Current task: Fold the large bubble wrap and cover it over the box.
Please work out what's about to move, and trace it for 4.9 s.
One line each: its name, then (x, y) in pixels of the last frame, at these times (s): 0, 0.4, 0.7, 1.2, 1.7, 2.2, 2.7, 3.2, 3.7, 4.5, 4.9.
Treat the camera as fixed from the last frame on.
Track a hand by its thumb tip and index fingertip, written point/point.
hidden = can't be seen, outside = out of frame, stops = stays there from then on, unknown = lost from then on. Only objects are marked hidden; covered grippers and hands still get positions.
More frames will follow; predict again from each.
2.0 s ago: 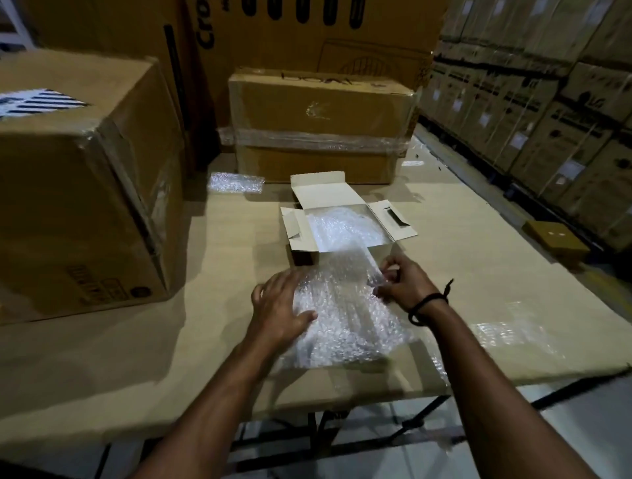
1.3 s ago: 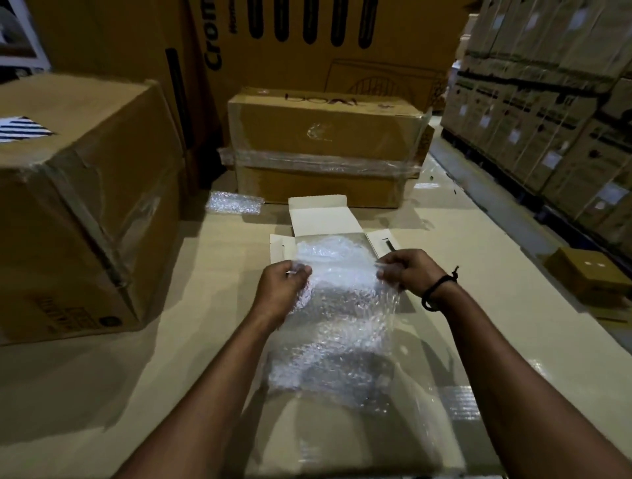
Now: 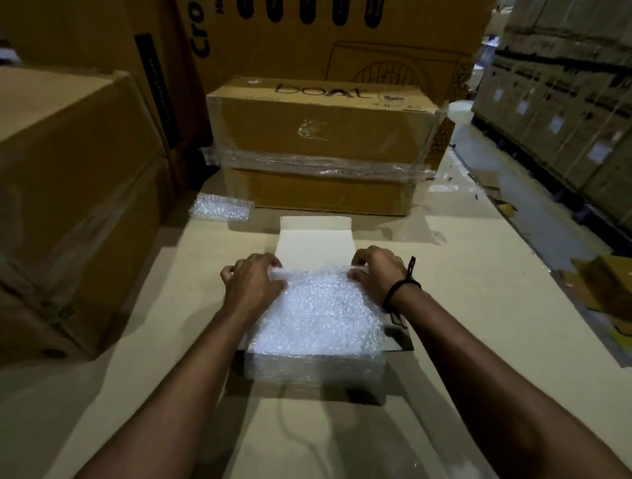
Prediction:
large bubble wrap sheet: (318, 321) (316, 322) (319, 316) (322, 325) (328, 327) (332, 329) (319, 329) (317, 327) stops
left hand: (284, 277)/(278, 260) (267, 269)/(278, 261) (275, 269)/(285, 259) (295, 285)/(295, 284) (309, 288)/(316, 280) (317, 291)/(321, 282) (285, 281)/(285, 276) (283, 275)/(288, 271) (278, 280)/(288, 275) (290, 306)/(281, 302) (281, 310)/(276, 307)
right hand: (348, 271)/(353, 269) (344, 264)/(342, 259) (350, 265)/(345, 264) (355, 278)/(346, 283) (371, 275)/(352, 274) (359, 283)/(343, 278) (350, 287)/(344, 290) (338, 286)/(326, 288) (360, 296)/(357, 297) (355, 306)/(365, 304) (359, 306)/(360, 314)

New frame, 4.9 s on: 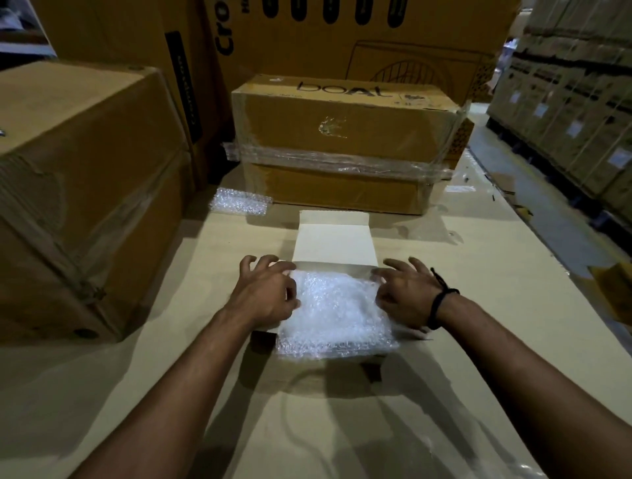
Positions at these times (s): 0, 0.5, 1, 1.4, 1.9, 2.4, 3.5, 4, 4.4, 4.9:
left hand: (301, 301)/(296, 298) (299, 313)/(294, 311) (323, 344)/(313, 321) (313, 311)/(311, 304) (299, 338)/(291, 349) (324, 361)/(344, 345) (316, 333)/(291, 308) (315, 321)/(299, 299) (316, 326)/(298, 307) (317, 322)/(305, 281)
right hand: (378, 299)/(378, 308) (376, 314)/(377, 318) (372, 340)/(369, 321) (370, 307)/(371, 305) (397, 318)/(364, 315) (387, 324)/(361, 330) (364, 336)/(381, 311) (379, 321)/(355, 314) (374, 320)/(356, 308) (364, 333)/(370, 300)

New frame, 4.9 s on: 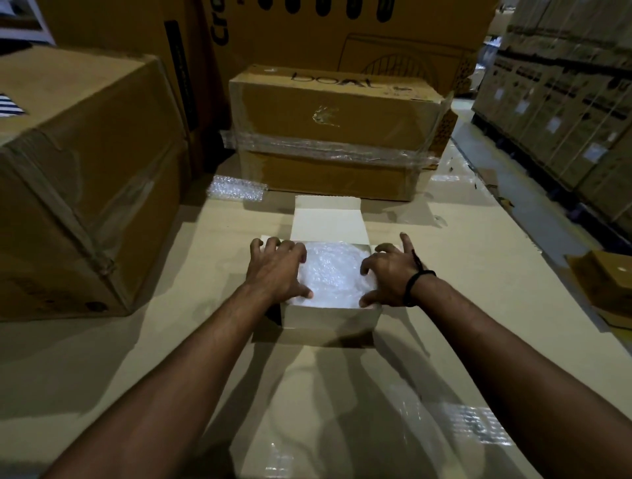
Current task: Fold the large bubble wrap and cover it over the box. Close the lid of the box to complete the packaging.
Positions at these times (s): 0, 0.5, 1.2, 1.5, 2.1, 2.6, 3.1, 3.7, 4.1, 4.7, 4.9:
large bubble wrap sheet: (332, 276) (332, 277) (329, 279) (328, 280) (323, 279) (330, 279) (329, 279) (333, 276) (333, 276) (355, 278) (361, 278)
left hand: (315, 293)/(303, 256) (313, 303)/(314, 242) (310, 303)/(314, 250) (311, 303)/(315, 251) (313, 302)/(315, 249) (292, 303)/(291, 279) (295, 301)/(289, 285) (280, 274)/(253, 256) (311, 263)/(308, 242) (365, 290)/(357, 259) (377, 286)/(370, 262)
right hand: (357, 301)/(362, 273) (353, 306)/(346, 247) (352, 301)/(328, 255) (334, 301)/(319, 257) (331, 303)/(320, 284) (365, 307)/(366, 280) (356, 309)/(335, 273) (398, 265)/(415, 247) (392, 269)/(394, 261) stops

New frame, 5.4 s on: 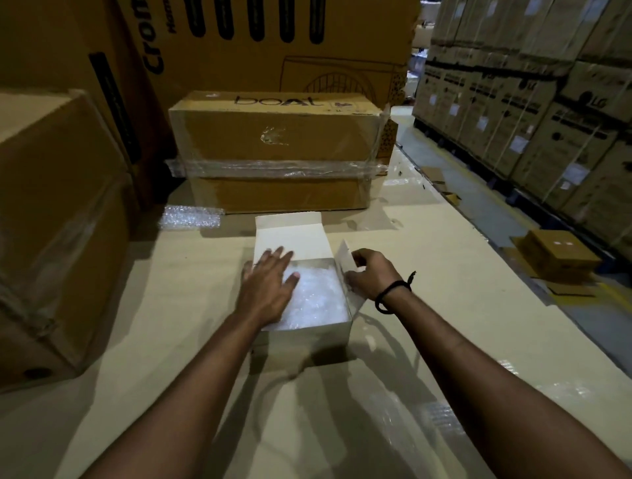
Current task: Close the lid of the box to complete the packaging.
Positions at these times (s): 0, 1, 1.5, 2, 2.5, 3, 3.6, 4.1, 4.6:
small white cardboard box: (304, 304) (301, 305) (301, 303) (299, 310) (297, 307) (296, 305) (296, 304) (296, 302) (290, 271)
left hand: (298, 269)/(291, 248) (278, 292)/(268, 268) (279, 291)/(271, 269) (260, 273)/(252, 250) (263, 322)/(260, 303) (264, 297)/(264, 287) (270, 301)/(263, 282) (268, 326)/(256, 299) (243, 304)/(250, 277)
right hand: (347, 274)/(346, 266) (317, 262)/(322, 243) (316, 170)/(318, 184) (331, 276)/(327, 256) (332, 318)/(325, 287) (321, 290)/(321, 279) (310, 298)/(310, 279) (322, 316)/(329, 285) (322, 300)/(322, 273)

